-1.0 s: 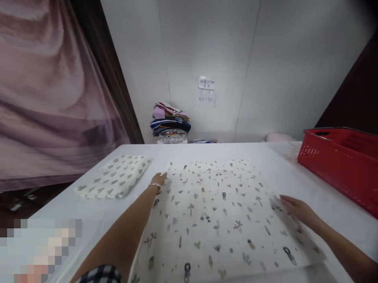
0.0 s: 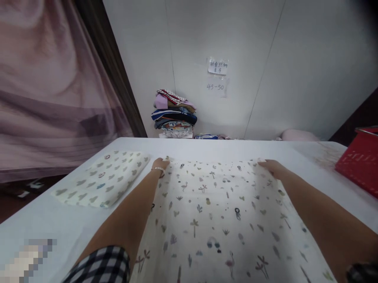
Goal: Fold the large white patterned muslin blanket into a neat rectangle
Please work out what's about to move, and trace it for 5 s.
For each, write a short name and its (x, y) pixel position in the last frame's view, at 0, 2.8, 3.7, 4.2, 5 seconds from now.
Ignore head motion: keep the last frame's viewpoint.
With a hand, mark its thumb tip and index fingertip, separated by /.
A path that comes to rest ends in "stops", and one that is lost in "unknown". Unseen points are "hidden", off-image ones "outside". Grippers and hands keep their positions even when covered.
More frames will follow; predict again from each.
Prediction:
large white muslin blanket with tropical print: (219, 216) (225, 257) (266, 241) (268, 239) (269, 242)
left hand: (168, 163)/(165, 162) outside outside outside outside
right hand: (258, 163)/(263, 161) outside outside outside outside

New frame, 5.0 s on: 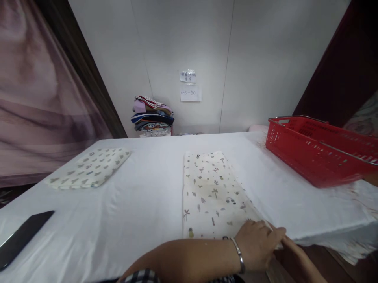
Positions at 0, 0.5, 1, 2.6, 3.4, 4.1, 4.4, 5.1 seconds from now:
large white muslin blanket with tropical print: (211, 191) (216, 190) (205, 181) (160, 185) (147, 190) (149, 191) (150, 190) (145, 193)
left hand: (276, 258)/(285, 232) (193, 252)/(212, 216) (171, 199)/(172, 206) (116, 186)/(116, 187) (103, 210)/(98, 208) (121, 221)/(124, 209) (115, 221)/(122, 212) (154, 214)/(158, 204)
right hand: (277, 234)/(265, 224) (258, 199)/(254, 182) (231, 150)/(230, 148) (94, 245)/(110, 221) (204, 195)/(207, 192) (204, 197)/(208, 186) (205, 197)/(209, 188) (202, 195)/(206, 187)

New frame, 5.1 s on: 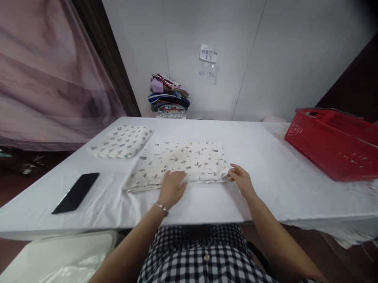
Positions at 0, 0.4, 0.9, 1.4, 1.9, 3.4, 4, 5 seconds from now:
left hand: (186, 183)/(188, 176) (210, 162)/(208, 168) (213, 164)/(210, 170) (217, 172)/(219, 171) (218, 173)/(220, 173) (127, 181)/(129, 182) (129, 179)/(128, 180) (130, 176)/(130, 184)
right hand: (229, 172)/(230, 166) (230, 172)/(230, 170) (228, 173)/(227, 173) (225, 169)/(227, 161) (229, 173)/(225, 173) (227, 173)/(227, 169) (223, 174)/(222, 173) (224, 168)/(223, 167)

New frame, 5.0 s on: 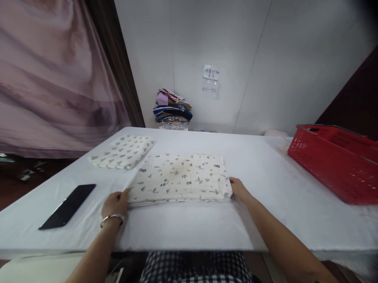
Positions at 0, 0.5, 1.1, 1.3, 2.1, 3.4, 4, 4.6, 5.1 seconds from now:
left hand: (128, 189)/(127, 198) (129, 186)/(128, 197) (133, 182)/(129, 192) (136, 182)/(132, 189) (134, 181)/(130, 192) (128, 195)/(121, 201) stops
right hand: (226, 184)/(224, 183) (224, 182)/(223, 181) (225, 180)/(226, 180) (225, 177)/(226, 178) (227, 175)/(226, 175) (233, 195)/(232, 191) (231, 201)/(234, 206) (233, 200)/(227, 204) (232, 207)/(222, 201)

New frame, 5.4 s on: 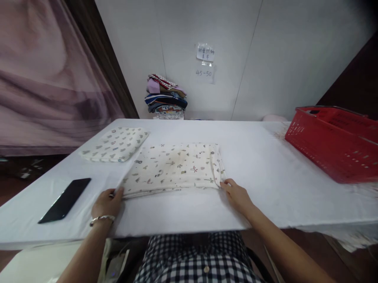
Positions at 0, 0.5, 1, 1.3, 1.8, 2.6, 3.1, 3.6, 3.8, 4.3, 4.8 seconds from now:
left hand: (123, 188)/(117, 192) (123, 188)/(118, 193) (120, 188)/(117, 193) (119, 188)/(117, 192) (114, 187)/(116, 195) (117, 189)/(117, 195) (173, 181)/(171, 176) (215, 168)/(212, 167) (209, 164)/(210, 170) (215, 161)/(214, 169) (209, 159)/(208, 162)
right hand: (229, 191)/(219, 185) (227, 187)/(220, 184) (231, 185)/(224, 181) (229, 185)/(226, 182) (225, 182)/(226, 185) (224, 179)/(225, 177) (222, 177)/(223, 170) (217, 184)/(216, 176) (224, 170)/(222, 167) (215, 154)/(213, 154) unknown

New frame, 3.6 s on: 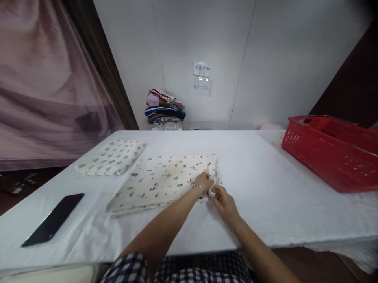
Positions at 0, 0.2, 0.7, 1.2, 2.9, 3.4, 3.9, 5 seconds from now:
large white muslin blanket with tropical print: (168, 181) (169, 180) (169, 181) (171, 179) (179, 185) (179, 185) (178, 185) (170, 180)
left hand: (213, 180)/(209, 179) (206, 176)/(207, 182) (212, 173)/(212, 181) (205, 171)/(205, 174) (151, 156)/(150, 159) (143, 156)/(142, 160) unknown
right hand: (214, 198)/(213, 189) (221, 183)/(219, 179) (212, 166)/(211, 166) unknown

